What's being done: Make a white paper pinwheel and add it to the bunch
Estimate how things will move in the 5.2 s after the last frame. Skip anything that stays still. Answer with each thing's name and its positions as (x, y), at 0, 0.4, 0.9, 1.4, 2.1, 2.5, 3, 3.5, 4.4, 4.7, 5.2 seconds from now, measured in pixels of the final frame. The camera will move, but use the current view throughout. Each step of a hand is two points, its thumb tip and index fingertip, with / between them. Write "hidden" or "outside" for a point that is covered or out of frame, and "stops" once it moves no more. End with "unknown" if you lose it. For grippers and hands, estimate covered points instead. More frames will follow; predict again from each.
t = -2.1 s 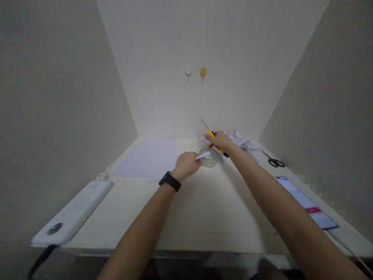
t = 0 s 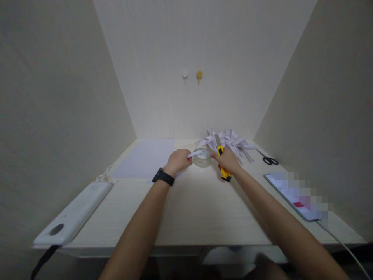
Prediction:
yellow utility knife: (223, 161) (216, 158) (235, 169) (233, 177) hidden hidden (236, 174) stops
rolled white paper strip: (194, 154) (192, 155) (188, 143) (196, 147) (204, 155) (198, 149) (209, 158) (213, 158) (203, 196) (204, 200) (204, 200)
left hand: (191, 159)/(190, 160) (186, 160)/(185, 160) (197, 155)/(195, 153) (204, 161)/(202, 159) (207, 169)/(208, 167) (205, 163)/(204, 161) (213, 162)/(212, 159) (210, 157)/(209, 159) (200, 192)/(199, 194) (202, 201)/(199, 198) (201, 200)/(200, 195)
right hand: (211, 153)/(219, 153) (210, 156)/(213, 151) (224, 161)/(229, 163) (223, 171)/(229, 171) (206, 164)/(208, 167) (219, 158)/(218, 160) (212, 156)/(220, 145) (216, 156)/(224, 147) (209, 196)/(215, 180) (208, 203)/(214, 186) (210, 205)/(215, 185)

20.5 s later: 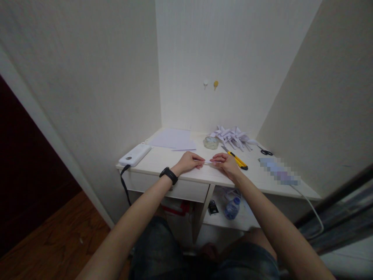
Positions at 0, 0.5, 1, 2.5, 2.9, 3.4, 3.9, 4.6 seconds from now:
right hand: (212, 164)/(215, 158) (213, 158)/(215, 159) (205, 161)/(206, 160) (206, 161)/(208, 156) (206, 160)/(206, 160) (206, 161)/(204, 160) (209, 162)/(205, 160) (205, 165)/(203, 164)

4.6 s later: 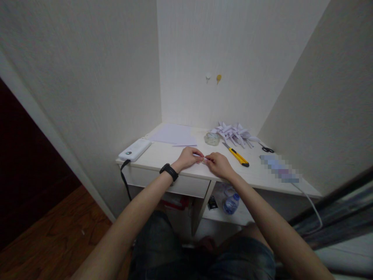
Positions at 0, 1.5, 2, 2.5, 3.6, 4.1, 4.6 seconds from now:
rolled white paper strip: (205, 159) (207, 160) (206, 159) (207, 161) (214, 156) (211, 159) (211, 160)
left hand: (203, 159)/(204, 158) (205, 161)/(206, 160) (204, 160)/(205, 159) (207, 161)/(205, 160) (212, 158)/(212, 158) (209, 162)/(209, 161) (209, 163)/(208, 162)
right hand: (206, 161)/(204, 160) (209, 161)/(207, 162) (208, 161)/(207, 161) (208, 162)/(207, 162) (215, 156)/(214, 156) (214, 161)/(214, 163) (214, 162)/(214, 164)

